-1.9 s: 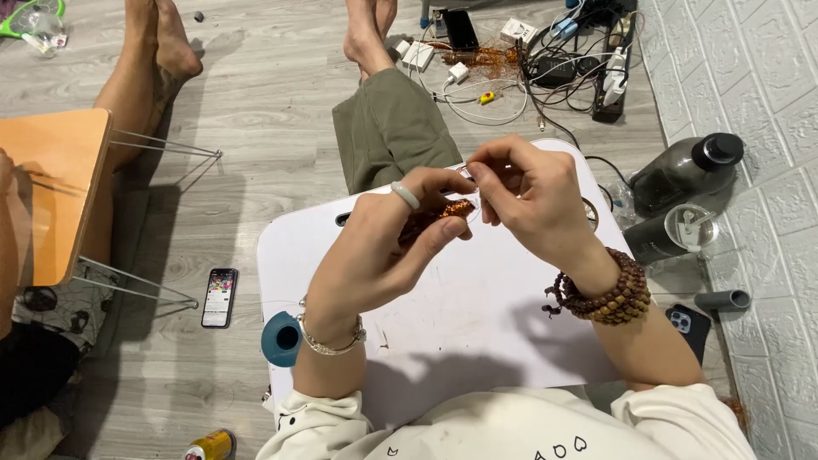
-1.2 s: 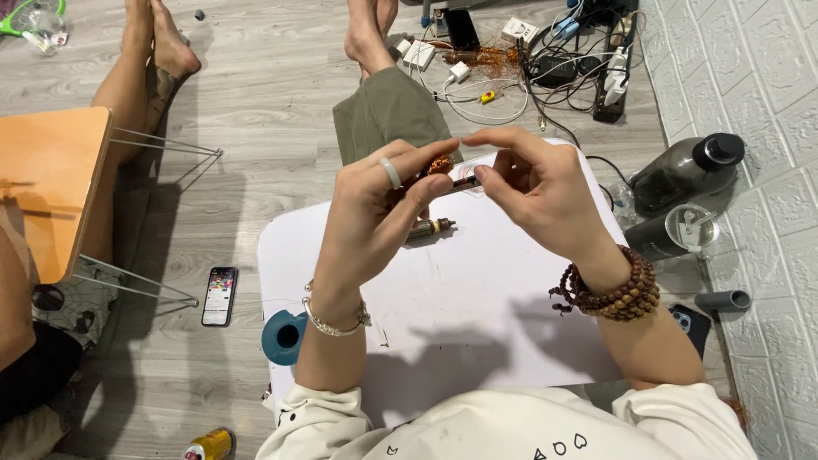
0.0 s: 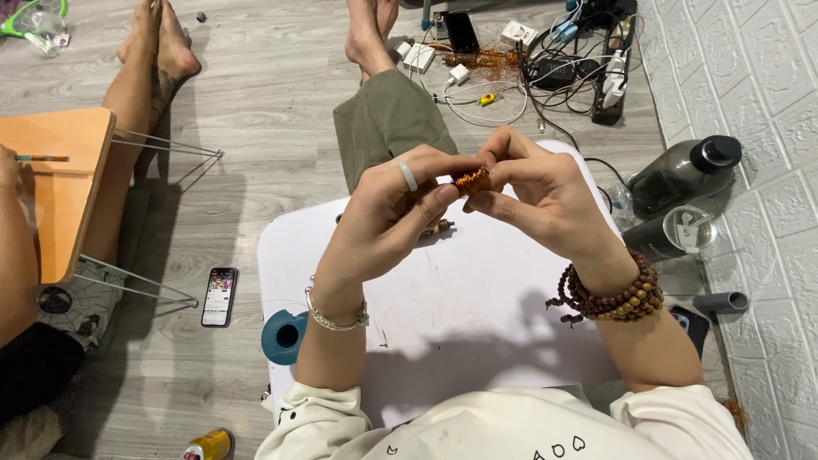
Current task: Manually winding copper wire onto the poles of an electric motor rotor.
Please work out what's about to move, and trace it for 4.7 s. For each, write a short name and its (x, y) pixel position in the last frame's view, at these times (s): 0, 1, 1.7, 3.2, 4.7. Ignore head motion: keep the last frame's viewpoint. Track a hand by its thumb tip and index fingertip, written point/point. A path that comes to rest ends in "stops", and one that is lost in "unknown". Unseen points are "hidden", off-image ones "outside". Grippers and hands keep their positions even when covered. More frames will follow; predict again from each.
rod wound with copper wire: (465, 180) (476, 173) (487, 169) (438, 246) (429, 237)
left hand: (457, 196)/(477, 169) (474, 192)/(487, 149) (462, 179)/(490, 147) (433, 252)/(436, 244) (417, 244)/(430, 244)
right hand: (479, 207)/(476, 199) (472, 190)/(471, 192) (481, 188)/(482, 187) (451, 251)/(454, 258) (454, 254)/(451, 258)

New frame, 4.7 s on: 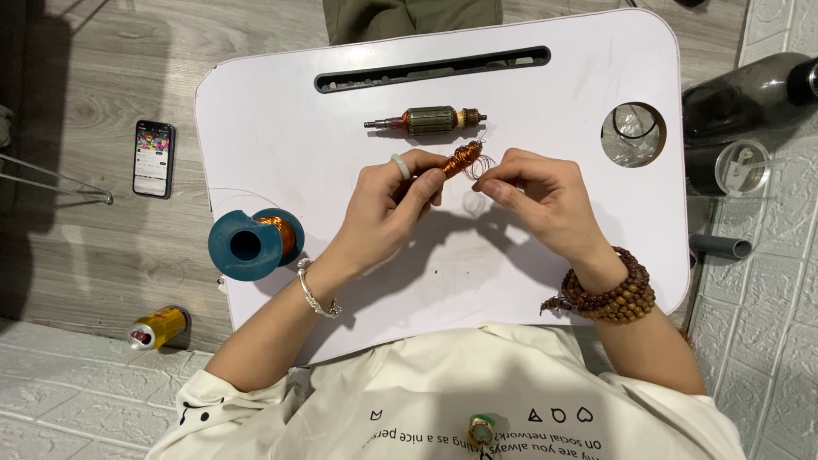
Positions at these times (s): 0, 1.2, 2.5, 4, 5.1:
rod wound with copper wire: (456, 162) (446, 157) (453, 183) (461, 183) (460, 160)
left hand: (437, 173)/(454, 170) (444, 182)/(443, 156) (436, 194)/(457, 187) (456, 204)/(454, 175) (445, 174)/(460, 165)
right hand: (484, 186)/(477, 188) (480, 181)/(473, 188) (473, 193)/(461, 196) (472, 193)/(467, 203) (477, 189)/(469, 195)

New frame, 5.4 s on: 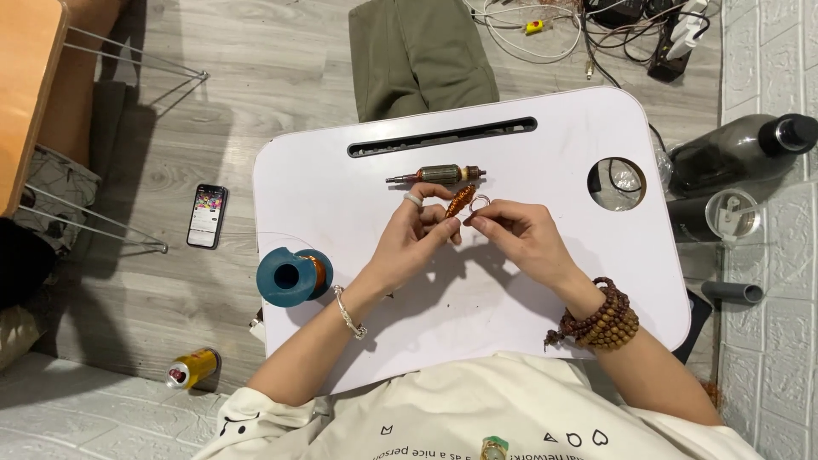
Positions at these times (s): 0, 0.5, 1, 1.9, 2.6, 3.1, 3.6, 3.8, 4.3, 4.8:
left hand: (453, 223)/(452, 196) (449, 215)/(468, 210) (456, 226)/(454, 207) (436, 208)/(448, 208) (456, 225)/(455, 193) (454, 223)/(449, 200) (455, 220)/(453, 213) (450, 214)/(459, 223) (452, 216)/(447, 210) (440, 207)/(451, 223)

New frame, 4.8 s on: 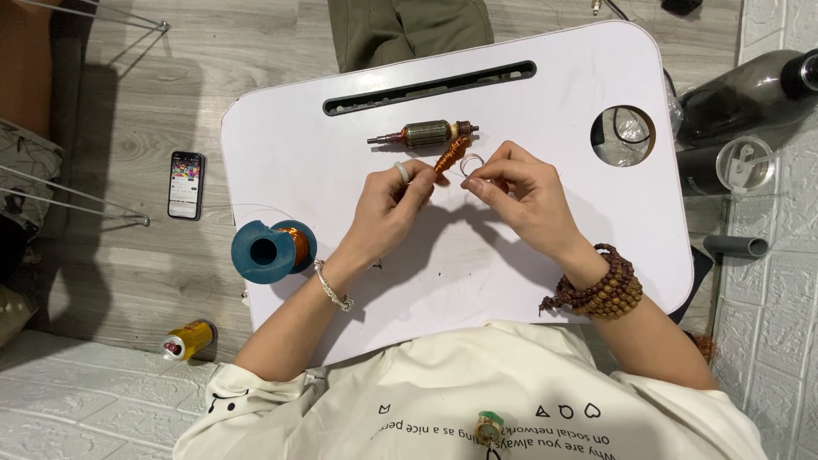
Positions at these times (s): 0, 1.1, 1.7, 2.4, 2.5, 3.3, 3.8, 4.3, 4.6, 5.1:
rod wound with copper wire: (447, 158) (447, 159) (448, 161) (450, 164) (449, 166) (441, 154) (433, 146) stops
left hand: (429, 173)/(441, 190) (439, 181)/(435, 180) (439, 185)/(435, 178) (442, 188)/(443, 187) (444, 189)/(436, 175) (425, 168)/(434, 178) (427, 169)/(427, 170) (427, 168)/(432, 165) (426, 168)/(429, 172) (430, 170)/(424, 166)

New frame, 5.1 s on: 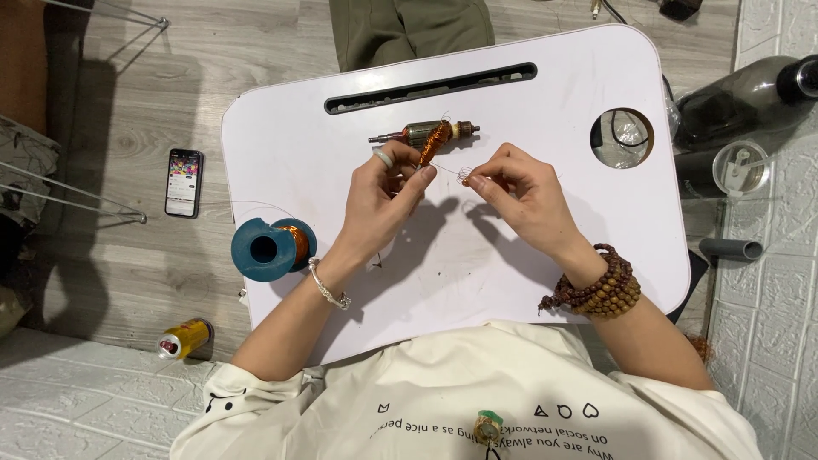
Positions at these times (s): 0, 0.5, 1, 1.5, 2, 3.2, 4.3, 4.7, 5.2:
rod wound with copper wire: (431, 147) (436, 150) (438, 152) (439, 154) (430, 157) (440, 166) (417, 139) (427, 147) (426, 148)
left hand: (431, 169)/(425, 165) (428, 165)/(432, 201) (419, 165)/(439, 174) (425, 169)/(435, 166) (431, 175)/(425, 164) (439, 178)/(446, 189) (419, 160)/(414, 131) (415, 159)/(425, 162) (425, 165)/(421, 157)
right hand: (474, 179)/(467, 180) (473, 179)/(467, 182) (475, 177)/(469, 180) (474, 178)/(469, 181) (473, 180)/(468, 181) (464, 195)/(461, 189) (472, 188)/(477, 192) stops

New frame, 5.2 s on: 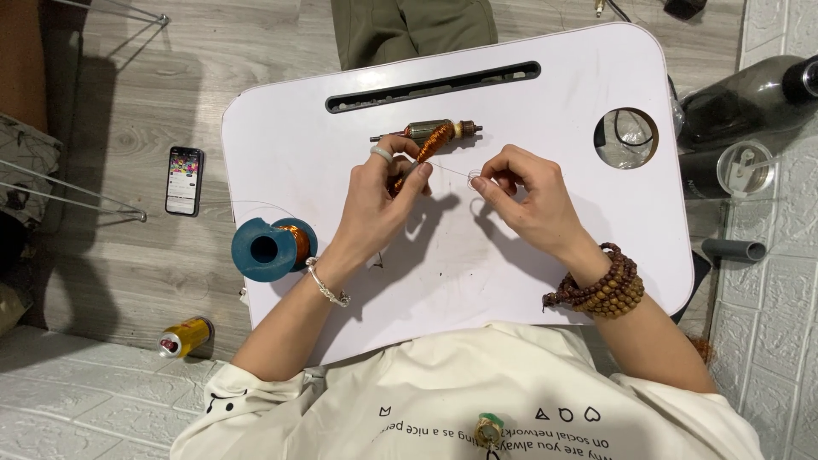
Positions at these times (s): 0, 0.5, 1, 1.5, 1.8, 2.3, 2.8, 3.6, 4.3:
rod wound with copper wire: (428, 147) (428, 138) (436, 148) (425, 139) (424, 139) (440, 155) (445, 167) (441, 158) (438, 157)
left hand: (427, 165)/(423, 157) (426, 161)/(414, 140) (421, 160)/(430, 165) (417, 157)/(419, 150) (408, 152)/(420, 155) (424, 169)/(439, 173) (451, 194)/(453, 190) (448, 183)/(455, 188) (436, 173)/(450, 181)

